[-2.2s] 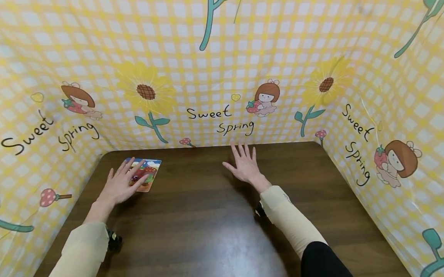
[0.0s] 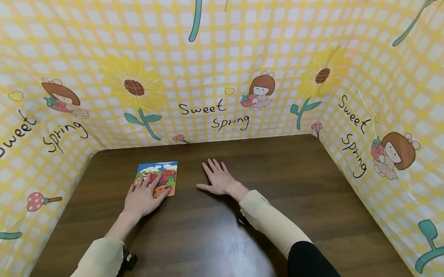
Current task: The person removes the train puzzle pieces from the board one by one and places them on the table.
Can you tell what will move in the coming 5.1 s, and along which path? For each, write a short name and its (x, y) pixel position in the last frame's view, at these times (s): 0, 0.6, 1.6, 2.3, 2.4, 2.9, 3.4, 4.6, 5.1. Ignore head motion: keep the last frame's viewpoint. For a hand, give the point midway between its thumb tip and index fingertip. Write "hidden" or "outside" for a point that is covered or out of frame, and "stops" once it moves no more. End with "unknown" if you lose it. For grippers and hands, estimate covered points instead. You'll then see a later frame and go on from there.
train puzzle board: (155, 179) (167, 181) (169, 182) (183, 183) (186, 184) (191, 184) (195, 183) stops
white and red puzzle piece: (171, 167) (182, 169) (183, 170) (196, 171) (199, 170) (203, 170) (207, 171) stops
blue sky puzzle piece with cloud: (157, 167) (169, 169) (170, 169) (183, 170) (186, 170) (191, 170) (195, 170) stops
blue and yellow corner puzzle piece: (144, 168) (155, 172) (158, 171) (171, 171) (174, 171) (179, 171) (185, 171) stops
red and green puzzle piece: (169, 179) (182, 181) (183, 181) (196, 183) (200, 183) (204, 183) (208, 183) stops
left hand: (160, 181) (171, 183) (159, 181) (173, 183) (175, 184) unknown

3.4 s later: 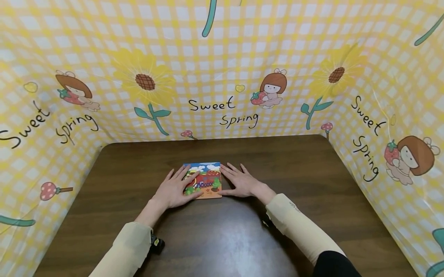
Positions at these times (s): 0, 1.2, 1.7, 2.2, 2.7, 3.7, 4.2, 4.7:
white and red puzzle piece: (214, 168) (214, 168) (214, 168) (214, 168) (213, 167) (215, 168) (215, 167) (236, 168)

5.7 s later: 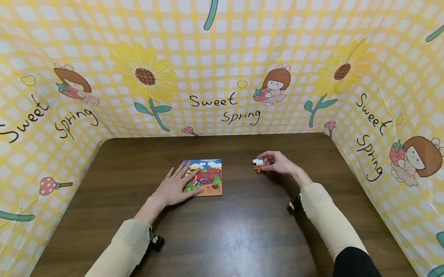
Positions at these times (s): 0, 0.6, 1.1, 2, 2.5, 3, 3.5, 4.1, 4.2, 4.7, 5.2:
right hand: (252, 163) (254, 162) (255, 161) (245, 154) (224, 159) (206, 163) (202, 164) (199, 165) stops

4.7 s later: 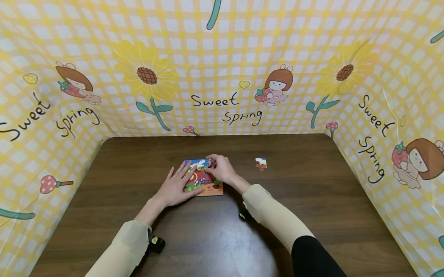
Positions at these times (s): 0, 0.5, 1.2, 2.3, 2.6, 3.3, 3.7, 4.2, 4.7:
blue sky puzzle piece with cloud: (203, 163) (203, 162) (220, 160) (246, 162) stops
right hand: (198, 163) (199, 162) (216, 159) (241, 162) (243, 163) (243, 162) (241, 158) (237, 156) (219, 158)

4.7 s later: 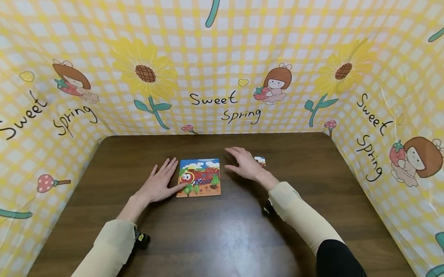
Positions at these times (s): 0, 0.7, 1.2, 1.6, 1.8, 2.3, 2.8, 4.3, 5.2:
blue and yellow corner puzzle piece: (187, 165) (187, 165) (187, 165) (187, 165) (186, 166) (187, 165) (189, 165) (214, 160) (232, 161)
right hand: (218, 157) (189, 163) (186, 164) (186, 164) (184, 166) (183, 167) (184, 165) (209, 159) (227, 161)

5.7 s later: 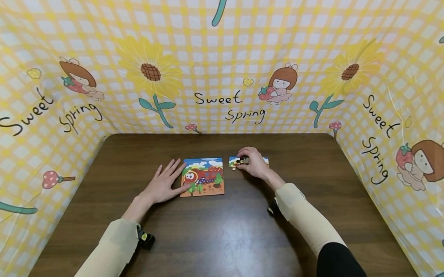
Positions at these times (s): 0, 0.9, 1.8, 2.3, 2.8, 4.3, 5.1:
right hand: (230, 161) (225, 162) (207, 179) (206, 178) (206, 179) stops

